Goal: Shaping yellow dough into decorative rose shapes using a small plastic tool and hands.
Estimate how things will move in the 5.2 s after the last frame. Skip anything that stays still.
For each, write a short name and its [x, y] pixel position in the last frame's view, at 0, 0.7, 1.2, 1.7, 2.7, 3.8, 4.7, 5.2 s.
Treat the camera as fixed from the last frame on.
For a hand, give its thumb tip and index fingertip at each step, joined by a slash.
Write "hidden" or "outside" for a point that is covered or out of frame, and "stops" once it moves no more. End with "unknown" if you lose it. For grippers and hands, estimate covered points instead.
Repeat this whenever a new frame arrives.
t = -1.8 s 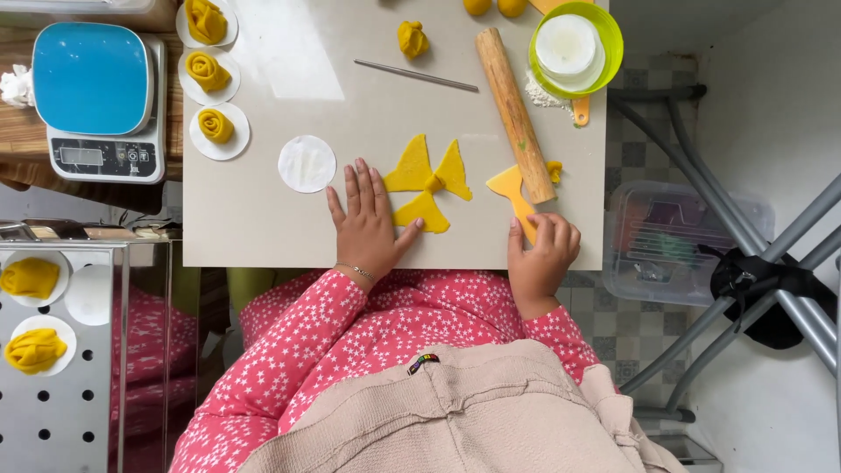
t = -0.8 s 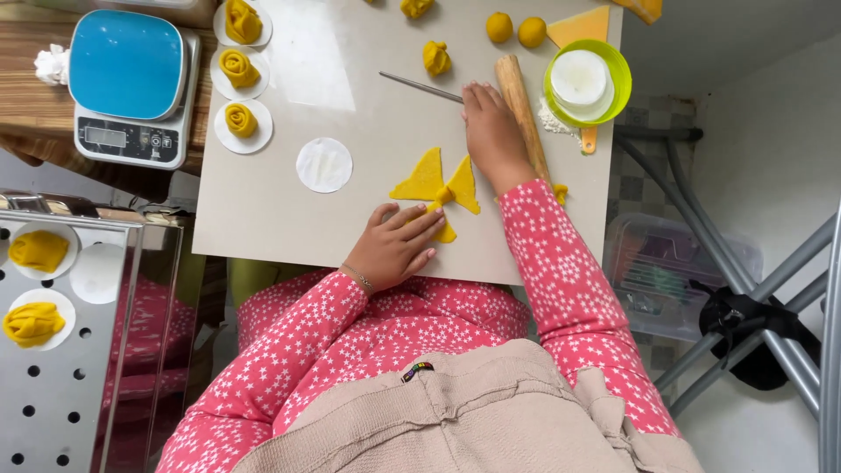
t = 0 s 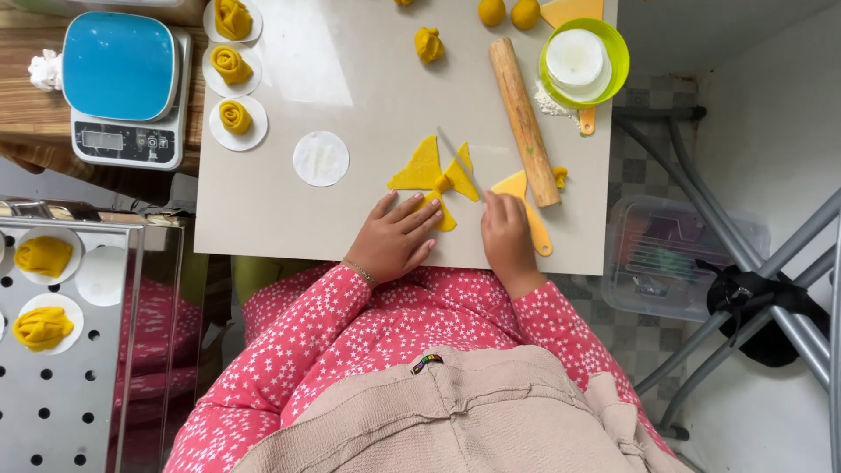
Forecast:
thin metal rod: [470, 176] [466, 197] [466, 197] [463, 197] [464, 198] [466, 194] [467, 200] [468, 202]
left hand: [432, 244]/[443, 215] [439, 173]/[445, 153] [439, 170]/[450, 153] [439, 154]/[453, 152] [439, 163]/[455, 148] [443, 167]/[455, 153] [444, 152]/[462, 149] [446, 162]/[461, 150]
right hand: [488, 205]/[484, 192] [476, 220]/[468, 205] [472, 219]/[465, 207] [469, 219]/[464, 208] [467, 217]/[463, 205] [471, 217]/[465, 201] [468, 217]/[467, 211] [468, 219]/[468, 212]

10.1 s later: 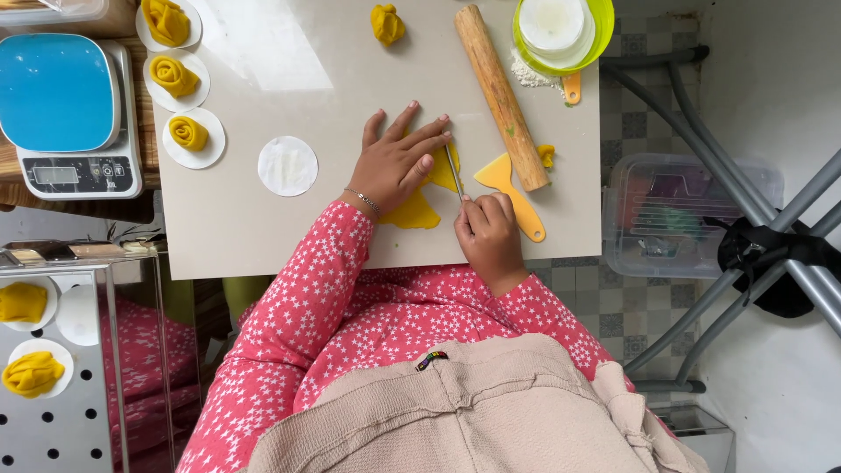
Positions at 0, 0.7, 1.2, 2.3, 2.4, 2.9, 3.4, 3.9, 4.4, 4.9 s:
thin metal rod: [460, 191] [461, 189] [463, 189] [466, 186] [466, 186] [467, 186] [468, 186] [470, 190] [480, 168] [465, 170]
left hand: [429, 156]/[449, 136] [431, 160]/[449, 128] [436, 156]/[454, 136] [434, 155]/[456, 134] [435, 155]/[455, 136] [447, 145]/[462, 138] [456, 148]/[465, 136] [471, 159]/[467, 134] [387, 130]/[377, 82] [400, 193]/[379, 156]
right hand: [464, 208]/[462, 204] [467, 207]/[465, 210] [468, 207]/[466, 210] [467, 205]/[466, 193] [467, 205]/[466, 193] [465, 205]/[467, 193] [466, 204]/[469, 192] [468, 201]/[471, 191] [485, 200]/[487, 188] [478, 197]/[477, 186]

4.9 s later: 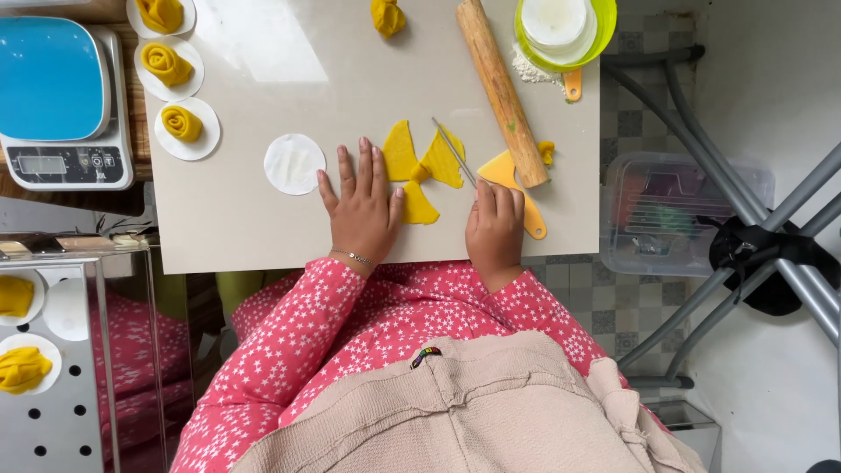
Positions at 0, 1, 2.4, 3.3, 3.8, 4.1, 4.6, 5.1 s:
thin metal rod: [465, 167] [455, 172] [469, 166] [486, 153] [423, 143] [410, 154] [406, 166] [404, 168]
left hand: [400, 189]/[378, 151] [418, 186]/[418, 149] [430, 150]/[445, 118] [391, 189]/[381, 143] [374, 202]/[359, 169] [379, 214]/[376, 178] [383, 224]/[388, 196] [386, 218]/[392, 190]
right hand: [478, 194]/[477, 182] [485, 197]/[471, 181] [486, 197]/[479, 174] [499, 197]/[501, 168] [474, 138]/[443, 131] [434, 133]/[418, 143] [431, 139]/[420, 146] [429, 140]/[420, 147]

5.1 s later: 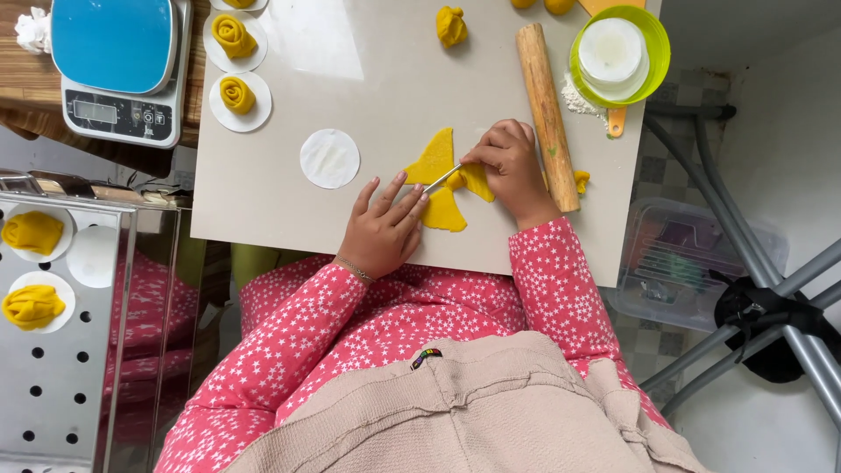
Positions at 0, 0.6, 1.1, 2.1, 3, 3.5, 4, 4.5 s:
left hand: [417, 222]/[429, 196] [421, 219]/[428, 190] [421, 219]/[425, 188] [425, 227]/[419, 185] [465, 243]/[442, 193] [469, 241]/[445, 187] stops

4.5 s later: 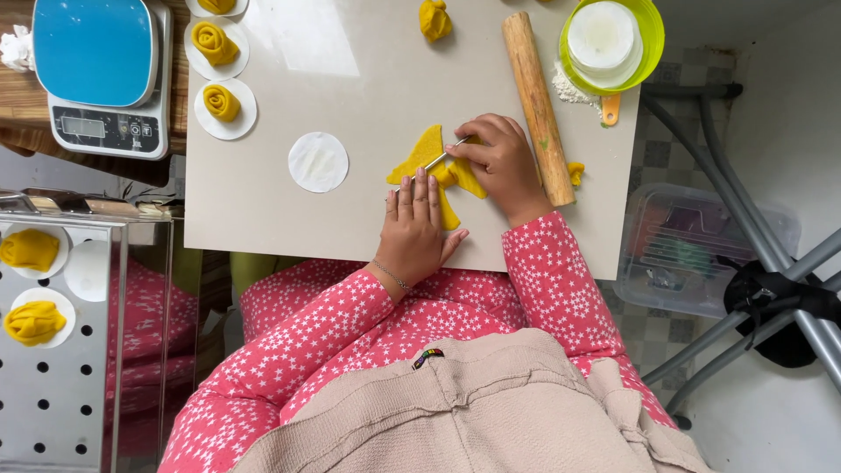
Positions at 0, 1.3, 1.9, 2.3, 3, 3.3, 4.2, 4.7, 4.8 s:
left hand: [466, 233]/[433, 181] [463, 218]/[425, 170] [470, 213]/[422, 164] [471, 211]/[419, 162] [457, 221]/[436, 177] [464, 225]/[438, 175] [467, 220]/[437, 168] [474, 219]/[433, 162] [474, 219]/[433, 163]
right hand: [460, 150]/[450, 152] [460, 140]/[452, 144] [461, 138]/[453, 142] [459, 142]/[451, 142] [461, 143]/[452, 142] [460, 143]/[450, 143] [459, 142]/[451, 143] [454, 138]/[446, 139] [458, 134]/[448, 135]

